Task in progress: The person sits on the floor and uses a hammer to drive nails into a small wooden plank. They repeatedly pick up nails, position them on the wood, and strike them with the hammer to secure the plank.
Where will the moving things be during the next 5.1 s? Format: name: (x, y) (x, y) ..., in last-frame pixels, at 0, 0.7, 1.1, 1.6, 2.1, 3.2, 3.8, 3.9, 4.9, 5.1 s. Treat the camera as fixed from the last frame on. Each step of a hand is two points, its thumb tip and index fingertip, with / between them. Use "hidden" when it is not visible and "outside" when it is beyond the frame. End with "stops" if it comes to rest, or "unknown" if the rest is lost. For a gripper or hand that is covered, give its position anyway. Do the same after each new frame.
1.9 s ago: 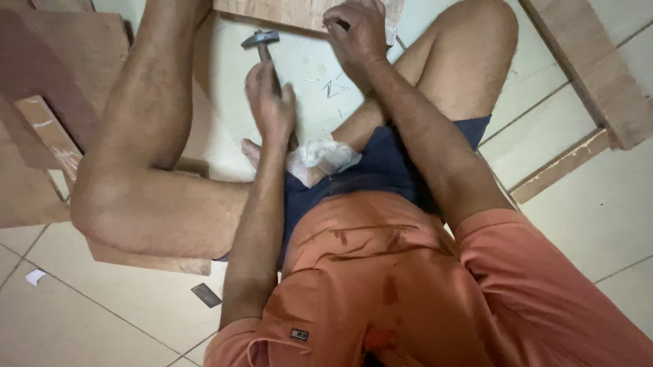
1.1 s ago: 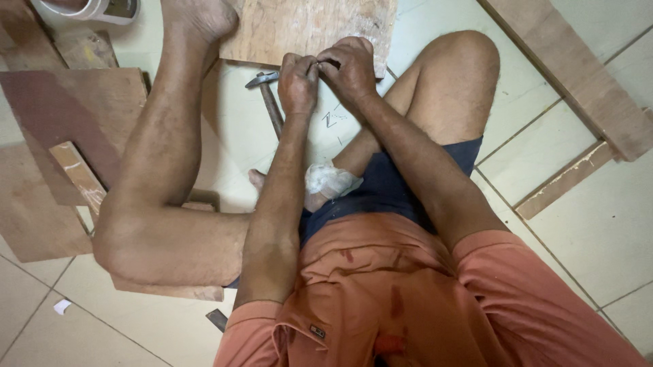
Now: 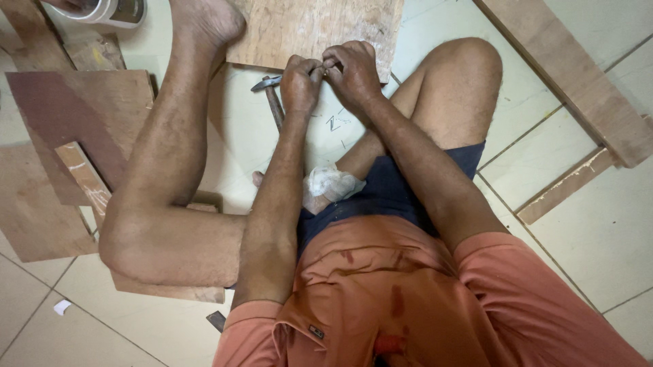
hammer with wooden handle: (274, 106) (274, 106) (274, 106) (274, 106) (274, 106) (274, 106) (277, 144) (282, 149) (327, 140) (324, 138)
small metal nail: (323, 67) (331, 58) hidden hidden hidden hidden hidden hidden (334, 89) (334, 91)
left hand: (324, 67)/(321, 63) (337, 58)/(329, 64) (345, 70)/(345, 69) (325, 69)/(335, 58) (340, 77)/(342, 68) (310, 92)/(302, 81) (299, 143)/(282, 133) (306, 148)/(304, 143) (334, 165)/(325, 151) (333, 165)/(320, 148)
right hand: (323, 69)/(325, 57) (342, 64)/(329, 46) (368, 68)/(360, 47) (371, 64)/(365, 42) (374, 60)/(368, 39) (329, 84)/(325, 81) (332, 97)/(330, 94) (334, 96)/(332, 92) (338, 91)/(335, 67) (338, 91)/(336, 66)

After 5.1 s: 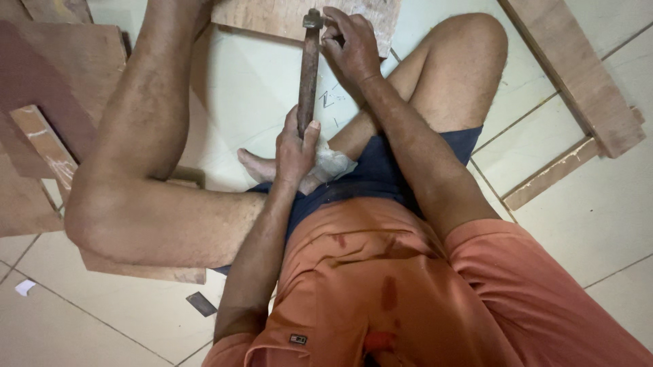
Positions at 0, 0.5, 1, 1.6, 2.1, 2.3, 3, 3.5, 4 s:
hammer with wooden handle: (309, 69) (291, 78) (297, 58) (297, 76) (314, 75) (290, 65) (291, 61) (304, 72) (262, 82)
left hand: (316, 119)/(302, 101) (304, 125)/(296, 112) (307, 125)/(297, 102) (308, 119)/(297, 97) (314, 113)/(306, 105) (304, 134)/(297, 116) (303, 117)/(296, 114) (304, 119)/(294, 115) (273, 121)/(284, 131)
right hand: (325, 38)/(324, 3) (324, 50)/outside (328, 44)/outside (332, 42)/outside (333, 44)/outside (333, 43)/outside (339, 45)/outside (344, 50)/outside (325, 92)/(325, 92)

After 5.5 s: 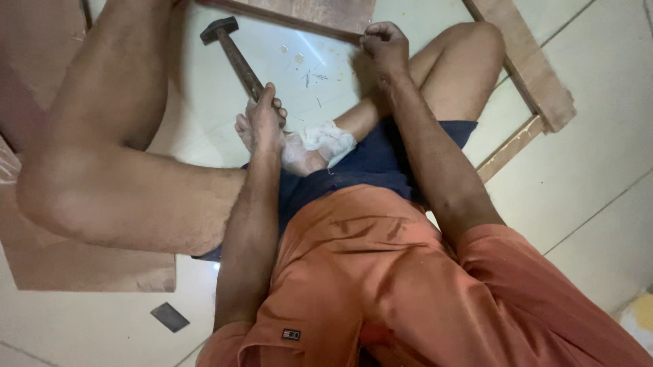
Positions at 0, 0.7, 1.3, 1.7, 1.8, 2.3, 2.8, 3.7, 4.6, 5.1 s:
hammer with wooden handle: (239, 63) (250, 61) (251, 56) (280, 50) (291, 45) (335, 51) (331, 48) (336, 42) (334, 52) (328, 52)
small metal nail: (362, 38) (368, 22) (350, 17) (350, 13) (350, 14) (351, 14) (348, 13) hidden hidden hidden
left hand: (269, 85)/(271, 92) (281, 90)/(280, 98) (284, 89)/(282, 95) (304, 104)/(290, 97) (308, 106)/(292, 96) (331, 101)/(316, 86) (326, 101)/(313, 87) (331, 98)/(321, 90) (327, 101)/(317, 96) (321, 96)/(312, 91)
right hand: (365, 31)/(366, 25) (375, 14)/(372, 20) (352, 18)/(353, 11) (353, 15)/(355, 1) (351, 18)/outside (352, 22)/outside (351, 23)/outside (364, 17)/(373, 0) (365, 15)/outside (364, 15)/outside

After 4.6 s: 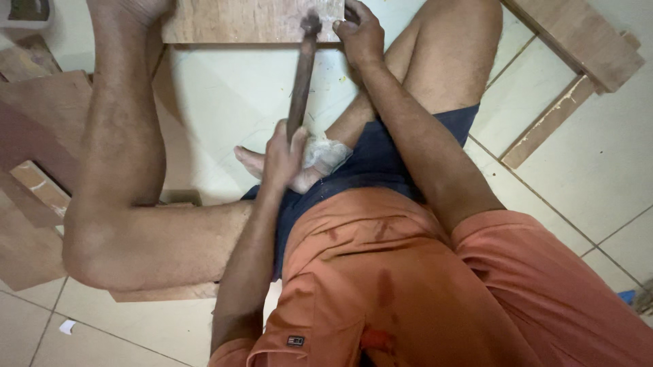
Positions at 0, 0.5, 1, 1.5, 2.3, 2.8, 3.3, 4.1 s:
hammer with wooden handle: (302, 75) (297, 75) (280, 59) (304, 84) (289, 117) (295, 111) (283, 131) (290, 137)
square plywood panel: (253, 20) (253, 20) (253, 20) (253, 20) (253, 6) outside stops
small metal nail: hidden hidden hidden hidden hidden hidden (313, 60) (284, 74)
left hand: (303, 128)/(296, 122) (298, 122)/(292, 117) (290, 124)/(284, 120) (300, 135)/(289, 121) (292, 151)/(296, 163) (309, 161)/(296, 148) (281, 179)/(270, 164) (244, 138)/(235, 132)
right hand: (334, 20)/outside (333, 20)/outside (334, 19)/outside (332, 18)/outside (315, 37)/outside (334, 24)/outside (318, 58)/(313, 53) (291, 72)/(286, 68)

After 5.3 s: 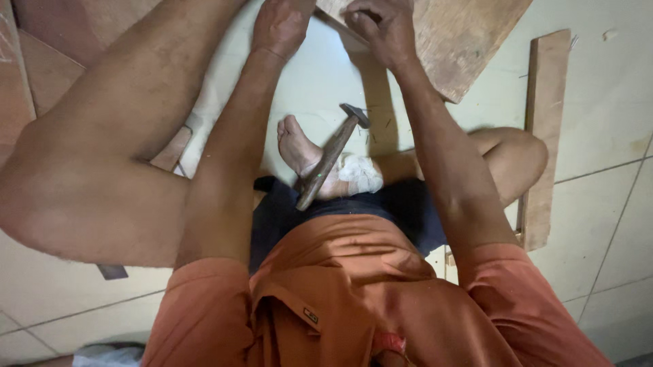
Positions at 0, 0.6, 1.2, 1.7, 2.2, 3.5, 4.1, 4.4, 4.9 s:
hammer with wooden handle: (333, 153) (340, 135) (325, 139) (322, 61) (323, 59) (312, 62) (319, 64) (319, 61) (305, 41)
left hand: (302, 6)/(305, 1) (344, 160)/(332, 146) (326, 185)/(318, 162) (327, 115)/(310, 89) (323, 110)/(306, 83) (322, 124)/(309, 89) (316, 113)/(304, 95) (317, 113)/(307, 93) (306, 108)/(294, 98)

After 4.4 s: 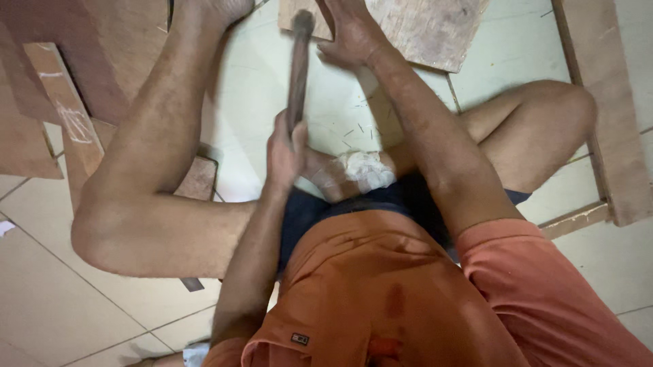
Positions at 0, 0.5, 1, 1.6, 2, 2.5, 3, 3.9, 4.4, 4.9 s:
hammer with wooden handle: (298, 71) (282, 56) (291, 77) (263, 76) (273, 96) stops
square plywood panel: (406, 26) (406, 26) (406, 26) (406, 26) outside outside (453, 22) (453, 51) stops
left hand: (301, 122)/(292, 105) (293, 119)/(286, 111) (299, 125)/(289, 114) (269, 115)/(255, 112) (291, 38)/(267, 17) (342, 55)/(326, 34) (364, 67)/(352, 51) (360, 72)/(358, 73) (359, 106)/(359, 107) (358, 110)/(356, 109)

